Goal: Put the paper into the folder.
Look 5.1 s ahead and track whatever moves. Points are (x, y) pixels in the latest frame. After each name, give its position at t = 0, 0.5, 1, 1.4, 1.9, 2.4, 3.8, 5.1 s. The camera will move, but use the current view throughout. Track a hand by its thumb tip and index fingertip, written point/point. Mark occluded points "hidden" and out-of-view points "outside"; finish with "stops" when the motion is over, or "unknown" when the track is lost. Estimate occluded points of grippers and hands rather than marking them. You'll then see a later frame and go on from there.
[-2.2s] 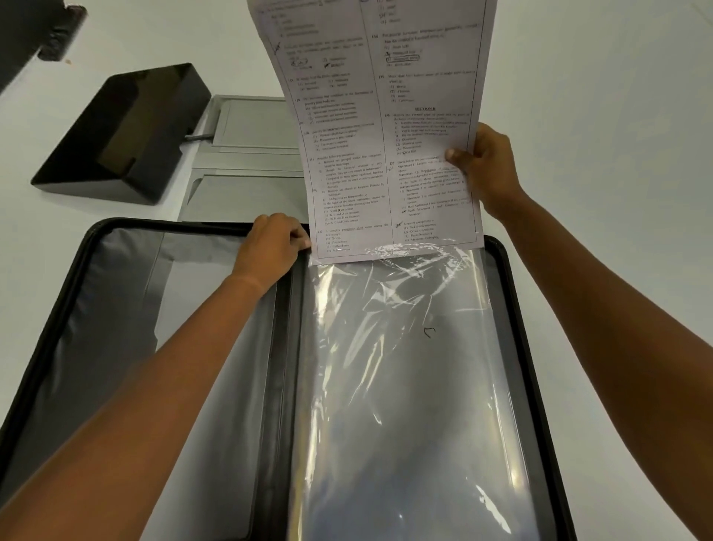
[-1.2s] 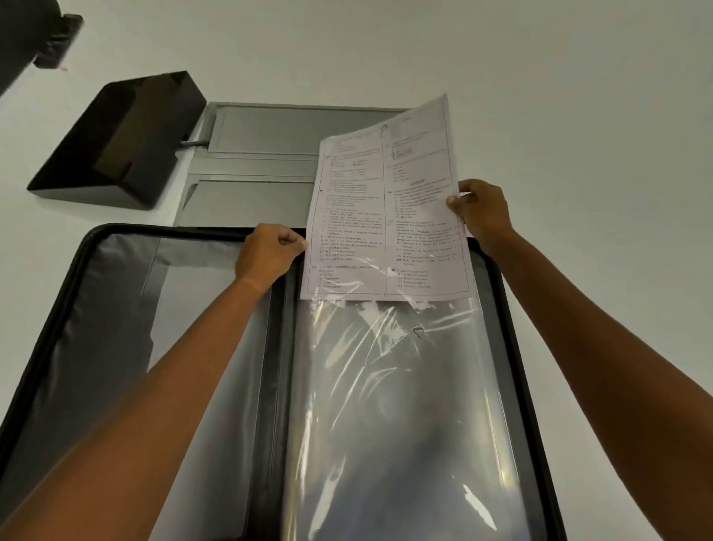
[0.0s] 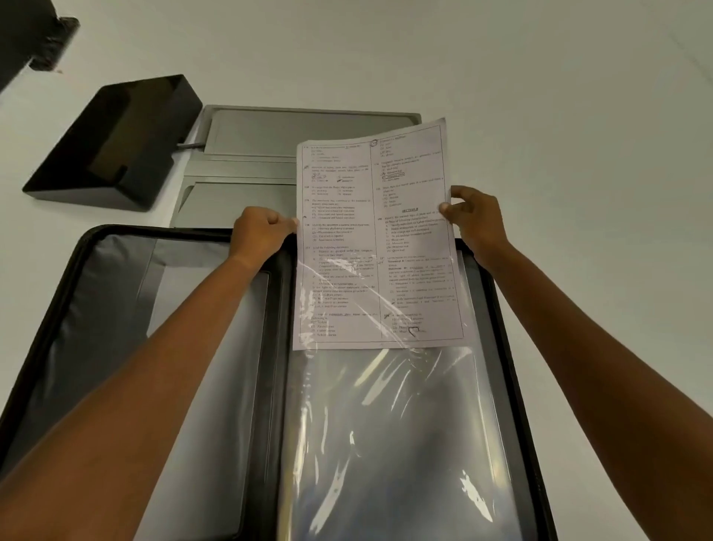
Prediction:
printed paper sheet: (377, 240) (376, 259) (376, 285) (380, 307) (379, 310) (379, 332) (376, 412) (391, 431)
left hand: (296, 219)/(294, 232) (302, 215)/(300, 226) (297, 208)/(293, 211) (296, 222)/(294, 230) (353, 217)/(353, 179) (356, 226)/(355, 203) (386, 282)/(354, 275) outside/(335, 484)
right hand: (442, 202)/(438, 195) (444, 212)/(440, 212) (439, 220)/(447, 191) (442, 212)/(455, 184) (444, 206)/(436, 179) (457, 261)/(452, 244) (489, 383)/(493, 345) (473, 514)/(480, 462)

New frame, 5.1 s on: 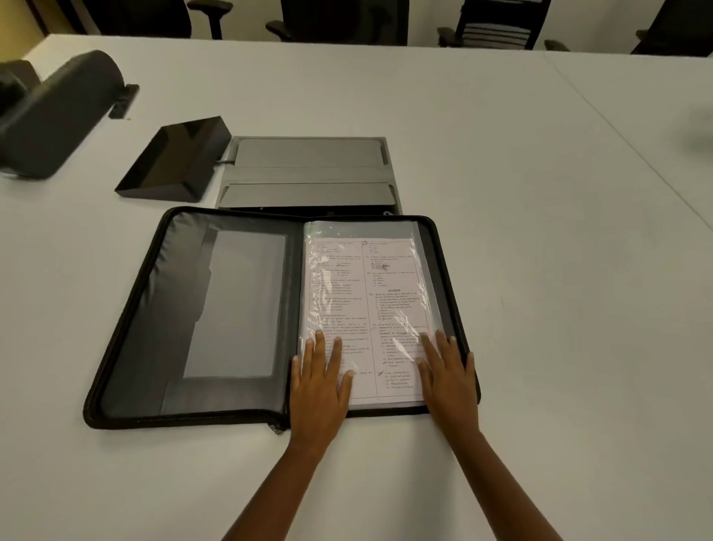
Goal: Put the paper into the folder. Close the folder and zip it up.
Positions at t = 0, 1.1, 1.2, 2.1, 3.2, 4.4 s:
navy zip folder with black trim: (293, 315) (298, 315) (297, 313) (387, 300) (387, 311) (386, 307)
left hand: (350, 359)/(333, 349) (92, 359)/(78, 369) (75, 351)/(99, 363) (356, 314)/(354, 316) (283, 430)/(297, 422) (281, 415)/(277, 412)
right hand: (422, 359)/(426, 332) (439, 369)/(444, 341) (439, 368)/(445, 342) (497, 283)/(465, 281) (331, 461)/(334, 444) (361, 455)/(371, 451)

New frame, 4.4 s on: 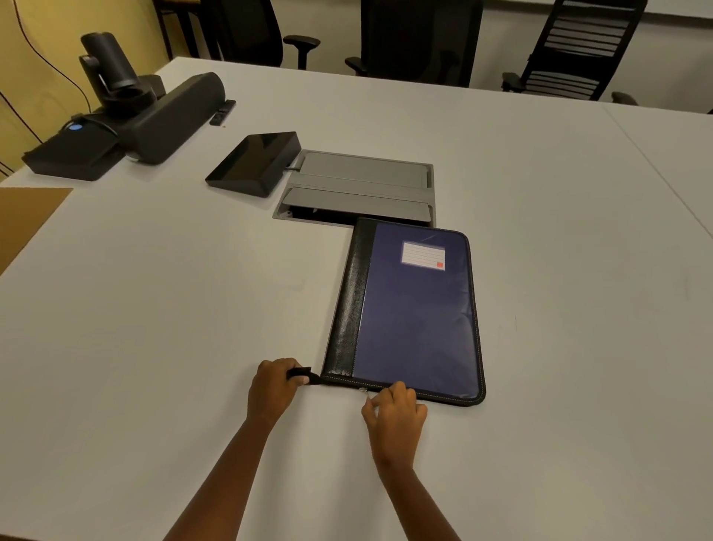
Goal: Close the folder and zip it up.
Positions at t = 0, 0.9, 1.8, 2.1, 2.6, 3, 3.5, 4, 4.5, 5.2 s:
left hand: (302, 374)/(299, 373) (301, 377)/(298, 378) (453, 397)/(459, 361) (443, 388)/(462, 365) (408, 425)/(430, 396) (444, 410)/(439, 375) (433, 403)/(443, 378) (432, 398)/(442, 374) (426, 449)/(434, 426) (453, 390)/(436, 395)
right hand: (363, 423)/(372, 420) (479, 416)/(482, 422) (480, 406)/(480, 407) (486, 400)/(488, 405) (468, 390)/(473, 397) (468, 394)/(464, 395) (463, 396)/(461, 397) (460, 389)/(458, 391) (463, 392)/(461, 397) (454, 394)/(456, 403)

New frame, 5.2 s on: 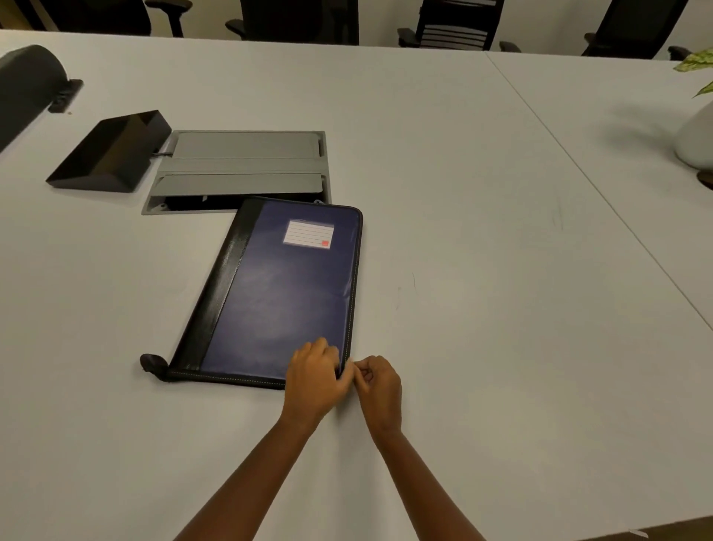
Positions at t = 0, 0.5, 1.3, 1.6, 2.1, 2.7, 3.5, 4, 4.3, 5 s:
navy zip folder with black trim: (277, 290) (278, 289) (280, 287) (279, 290) (271, 298) (270, 301) (258, 294) (251, 311) stops
left hand: (350, 363)/(334, 371) (342, 328)/(344, 332) (342, 322)/(343, 327) (340, 329)/(342, 333) (341, 343)/(329, 312) (327, 351)/(320, 309) (269, 356)/(269, 335) (356, 331)/(353, 290) (366, 331)/(386, 295) (373, 336)/(386, 305)
right hand: (353, 366)/(354, 375) (354, 362)/(356, 372) (357, 360)/(364, 370) (359, 331)/(361, 338) (348, 330)/(351, 335) (354, 314)/(358, 319) (383, 303)/(384, 310) (374, 333)/(376, 341) (373, 334)/(376, 342) (388, 313)/(392, 317)

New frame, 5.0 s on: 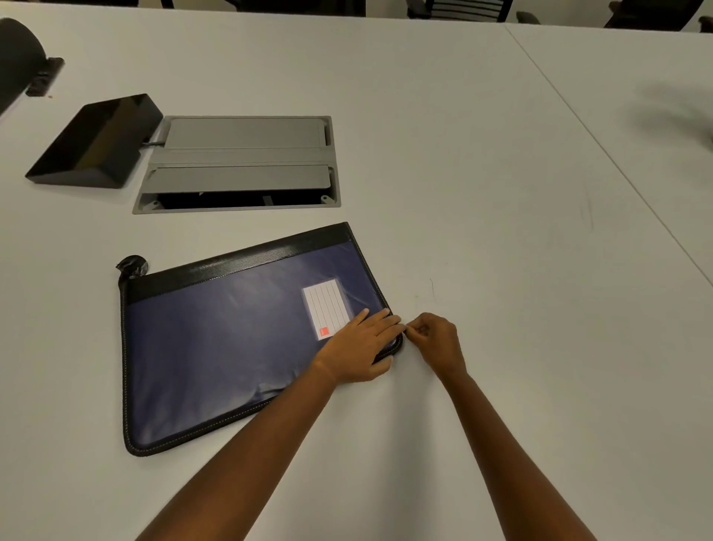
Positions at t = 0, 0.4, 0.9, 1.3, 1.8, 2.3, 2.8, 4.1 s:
navy zip folder with black trim: (256, 332) (257, 333) (258, 329) (260, 330) (263, 332) (264, 334) (258, 328) (307, 328)
left hand: (390, 354)/(404, 318) (314, 278)/(293, 245) (315, 280)/(284, 233) (314, 281)/(284, 234) (315, 281)/(285, 234) (315, 281)/(287, 235) (291, 270)/(266, 235) (226, 299)/(218, 319)
right hand: (406, 327)/(409, 330) (404, 323)/(409, 325) (394, 306)/(403, 309) (379, 277)/(388, 281) (355, 233)/(361, 237) (352, 224)/(355, 226) (366, 304)/(390, 283) (379, 312)/(393, 294)

